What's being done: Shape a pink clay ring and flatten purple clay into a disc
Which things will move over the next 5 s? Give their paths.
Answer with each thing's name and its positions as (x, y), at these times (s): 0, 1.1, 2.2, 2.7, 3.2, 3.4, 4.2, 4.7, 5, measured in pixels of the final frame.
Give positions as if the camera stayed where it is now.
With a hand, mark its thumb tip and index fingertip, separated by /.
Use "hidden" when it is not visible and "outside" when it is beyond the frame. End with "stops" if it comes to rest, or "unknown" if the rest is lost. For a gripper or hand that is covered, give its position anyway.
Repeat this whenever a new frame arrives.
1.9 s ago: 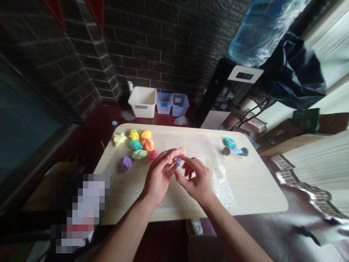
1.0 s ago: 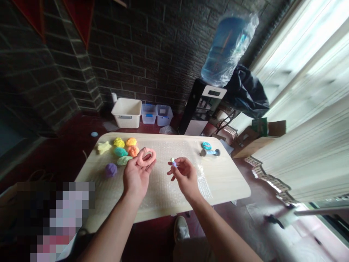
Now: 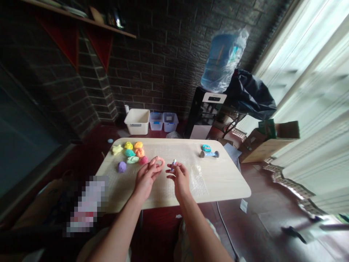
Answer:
small stick with purple clay beads: (173, 166) (173, 164) (171, 162) (166, 165) (165, 165) (165, 165) (161, 168) stops
right hand: (173, 163)/(173, 165) (173, 164)/(171, 166) (170, 162)/(171, 164) (164, 166)/(166, 166) (165, 166)/(163, 165) (165, 165)/(164, 165) (162, 170)/(161, 169) stops

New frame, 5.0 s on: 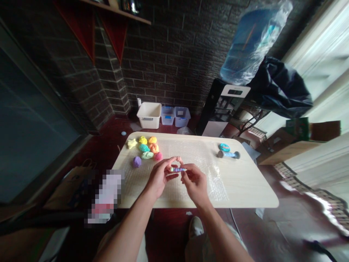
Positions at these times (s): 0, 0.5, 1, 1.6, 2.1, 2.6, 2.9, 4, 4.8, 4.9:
pink clay ring: (175, 162) (176, 161) (177, 160) (179, 160) (180, 160) stops
small stick with purple clay beads: (178, 170) (181, 169) (182, 166) (183, 167) stops
left hand: (173, 160)/(176, 160) (180, 168)/(182, 161) (181, 167)/(179, 165) (183, 168)/(179, 166) (183, 168)/(181, 162) (184, 169)/(181, 163) (182, 168)/(181, 164) (184, 168)/(182, 164) (184, 168)/(181, 166) (184, 168)/(181, 167)
right hand: (182, 171)/(180, 169) (183, 170)/(180, 170) (184, 167)/(187, 160) (183, 167)/(181, 167) (184, 167)/(182, 167) (184, 167)/(183, 167) (185, 166)/(184, 166) (190, 165)/(186, 166) (187, 165)/(186, 167) (187, 165)/(186, 167)

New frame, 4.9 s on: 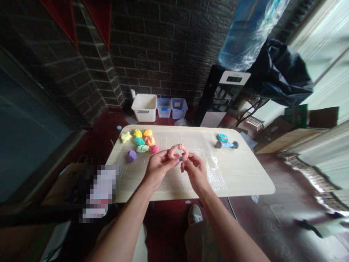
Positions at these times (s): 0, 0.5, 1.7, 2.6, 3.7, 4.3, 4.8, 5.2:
pink clay ring: (178, 151) (176, 150) (176, 151) (175, 152) (172, 158) stops
small stick with purple clay beads: (181, 158) (179, 158) (182, 157) (188, 155) (183, 155) stops
left hand: (180, 160)/(177, 159) (175, 153)/(173, 153) (177, 155)/(174, 155) (175, 154)/(176, 154) (182, 161)/(178, 160) stops
right hand: (183, 157)/(182, 159) (184, 156)/(189, 153) (179, 161)/(183, 153) (187, 156)/(187, 156) (185, 157)/(184, 157) (186, 157)/(184, 157) stops

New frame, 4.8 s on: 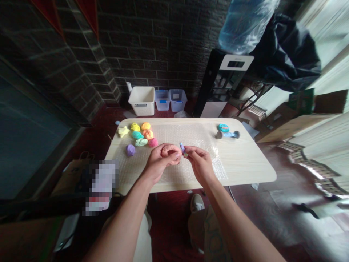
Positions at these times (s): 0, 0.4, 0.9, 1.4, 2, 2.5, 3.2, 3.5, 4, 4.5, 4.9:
pink clay ring: (171, 150) (171, 151) (171, 150) (170, 151) (171, 151) (170, 151) (171, 151) (177, 161) (179, 160) stops
left hand: (182, 154)/(178, 153) (182, 154)/(177, 153) (182, 154)/(179, 155) (182, 154)/(178, 156) (183, 154)/(180, 155) (182, 153)/(179, 153) (181, 153)/(176, 147) (178, 150)/(178, 144) (181, 154)/(181, 153) stops

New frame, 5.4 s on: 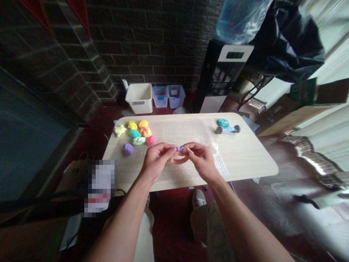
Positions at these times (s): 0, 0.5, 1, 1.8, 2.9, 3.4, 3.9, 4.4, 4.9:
pink clay ring: (178, 157) (179, 157) (179, 158) (178, 157) (177, 160) (177, 161) (177, 157) (181, 146) (177, 142)
small stick with purple clay beads: (179, 149) (179, 150) (177, 149) (176, 149) (180, 147) (180, 148) (178, 145) (182, 136) (178, 134)
left hand: (178, 148)/(177, 149) (177, 149)/(177, 148) (180, 150)/(178, 148) (180, 151)/(178, 149) (180, 152)/(174, 142) (180, 152)/(174, 142) (179, 150)/(173, 141) (176, 146)/(176, 144) (180, 150)/(176, 146)
right hand: (183, 149)/(182, 150) (183, 149)/(182, 150) (185, 149)/(183, 147) (181, 150)/(179, 150) (181, 156)/(180, 147) (181, 157)/(180, 148) (180, 156)/(182, 140) (187, 144)/(184, 145) (181, 149)/(183, 137)

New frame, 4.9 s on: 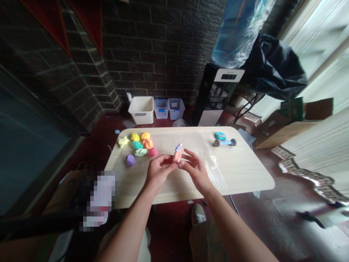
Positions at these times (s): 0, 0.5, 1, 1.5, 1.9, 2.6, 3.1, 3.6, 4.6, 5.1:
pink clay ring: (177, 156) (203, 154) (203, 154) (225, 163) (231, 157) stops
small stick with purple clay beads: (178, 148) (203, 143) (203, 144) (220, 154) (230, 151) stops
left hand: (180, 163)/(177, 159) (160, 152)/(163, 153) (163, 154)/(166, 156) (162, 154)/(163, 156) (151, 158)/(153, 159) (154, 165)/(156, 166) (173, 184)/(172, 194) (164, 198)/(180, 191) (134, 157)/(131, 148) (133, 158)/(128, 153)
right hand: (181, 162)/(183, 150) (215, 150)/(198, 149) (213, 149)/(196, 153) (218, 163)/(226, 157) (230, 153)/(234, 158) (232, 173)/(231, 171) (203, 193)/(199, 179) (203, 206)/(200, 191) (182, 173)/(178, 169) (193, 174)/(187, 169)

